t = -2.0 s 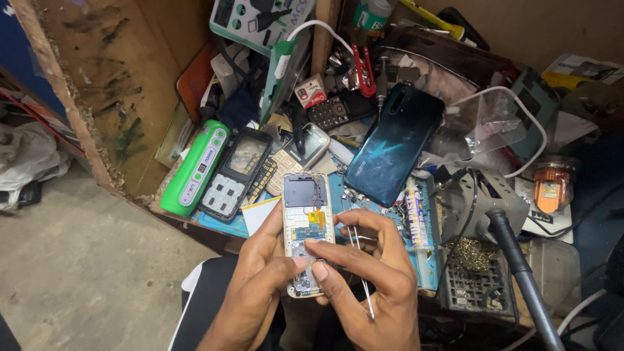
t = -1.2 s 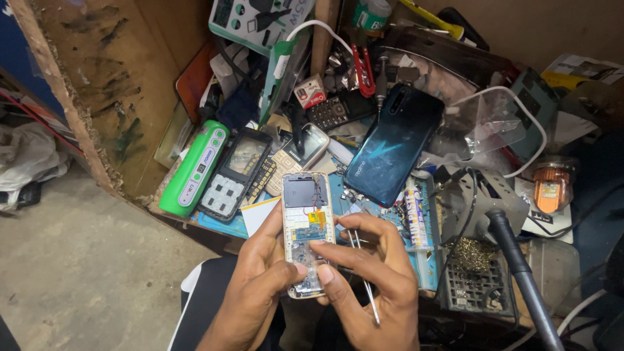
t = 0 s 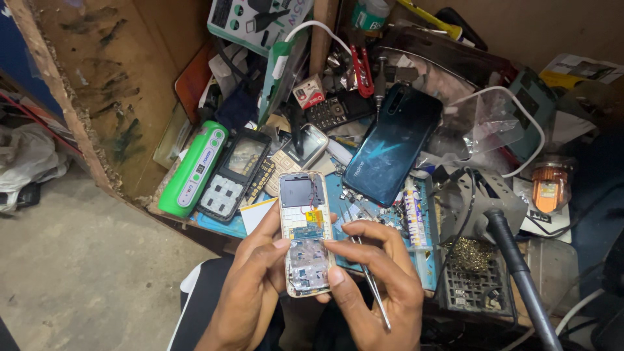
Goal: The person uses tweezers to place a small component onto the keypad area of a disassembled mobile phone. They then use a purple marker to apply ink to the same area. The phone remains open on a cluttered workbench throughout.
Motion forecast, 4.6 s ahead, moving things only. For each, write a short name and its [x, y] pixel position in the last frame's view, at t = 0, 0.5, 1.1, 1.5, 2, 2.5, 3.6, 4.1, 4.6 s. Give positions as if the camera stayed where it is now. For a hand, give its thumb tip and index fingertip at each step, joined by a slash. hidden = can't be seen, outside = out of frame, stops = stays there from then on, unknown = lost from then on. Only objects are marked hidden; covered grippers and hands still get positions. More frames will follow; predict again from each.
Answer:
opened white phone with exposed circuit board: [306, 233] [299, 228] [313, 230] [322, 229] [317, 231] [324, 231] [331, 228] [330, 224] [335, 224]
metal tweezers: [371, 282] [389, 278] [375, 292] [388, 298] [403, 277] [377, 295] [362, 282] [351, 271] [407, 294]
left hand: [282, 238]/[305, 192] [265, 222]/[290, 184] [286, 225]/[298, 194] [302, 231]/[297, 196] [298, 230]/[289, 190] [305, 233]/[295, 191] [310, 232]/[305, 196] [308, 232]/[300, 205] [311, 251]/[318, 232]
right hand: [333, 270]/[330, 245] [364, 259]/[360, 243] [345, 260]/[344, 234] [356, 255]/[355, 235] [389, 254]/[382, 227] [341, 272]/[355, 244] [327, 280]/[357, 230] [318, 278]/[353, 226] [383, 263]/[384, 248]

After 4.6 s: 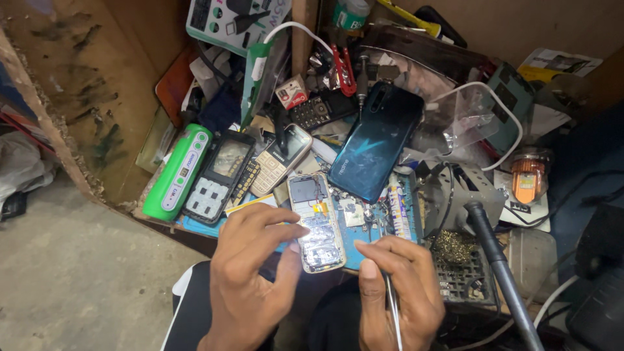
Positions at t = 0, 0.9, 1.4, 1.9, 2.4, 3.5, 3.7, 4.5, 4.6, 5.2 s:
metal tweezers: [388, 288] [385, 279] [370, 276] [370, 280] [369, 279] [373, 290] [373, 290] [377, 295] [378, 296] [378, 312]
left hand: [293, 250]/[299, 230] [320, 256]/[316, 236] [321, 254]/[315, 233] [320, 255]/[315, 233] [320, 254]/[318, 230] [320, 257]/[316, 230] [319, 258]/[316, 230] [319, 260]/[315, 231] stops
right hand: [365, 259]/[365, 244] [364, 258]/[363, 240] [350, 263]/[358, 252] [349, 263]/[357, 260] [350, 261]/[358, 260] [351, 272]/[358, 269] [353, 273]/[360, 270] [355, 276]/[363, 273] [357, 277]/[365, 274] [357, 289]/[365, 289]

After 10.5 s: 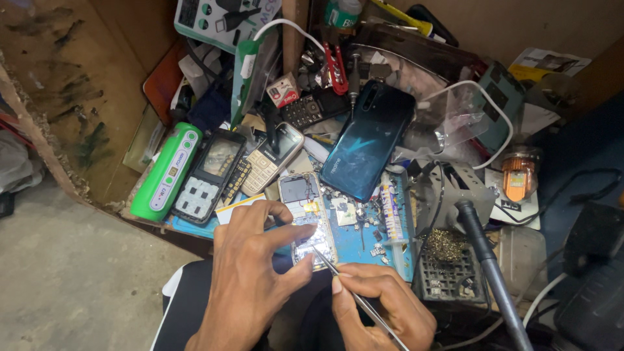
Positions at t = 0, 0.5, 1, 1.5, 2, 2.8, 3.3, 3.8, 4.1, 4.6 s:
metal tweezers: [361, 299] [359, 298] [359, 297] [361, 292] [355, 287] [361, 280] [379, 294] [375, 298] stops
right hand: [338, 281]/[346, 281] [337, 280]/[345, 281] [337, 278]/[344, 278] [336, 271]/[343, 270] [336, 271]/[342, 268] [340, 263]/[346, 260] [352, 270]/[361, 269] [349, 274]/[356, 274] stops

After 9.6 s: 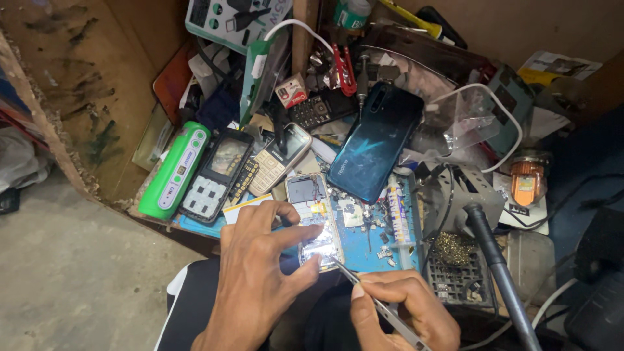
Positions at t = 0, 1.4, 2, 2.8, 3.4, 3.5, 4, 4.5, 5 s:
metal tweezers: [381, 306] [370, 308] [370, 308] [369, 305] [368, 304] [373, 306] [373, 312] stops
right hand: [358, 285]/[367, 289] [348, 289]/[356, 290] [347, 288]/[355, 290] [345, 285]/[352, 287] [343, 287]/[353, 287] [347, 284]/[356, 286] [349, 293]/[360, 294] stops

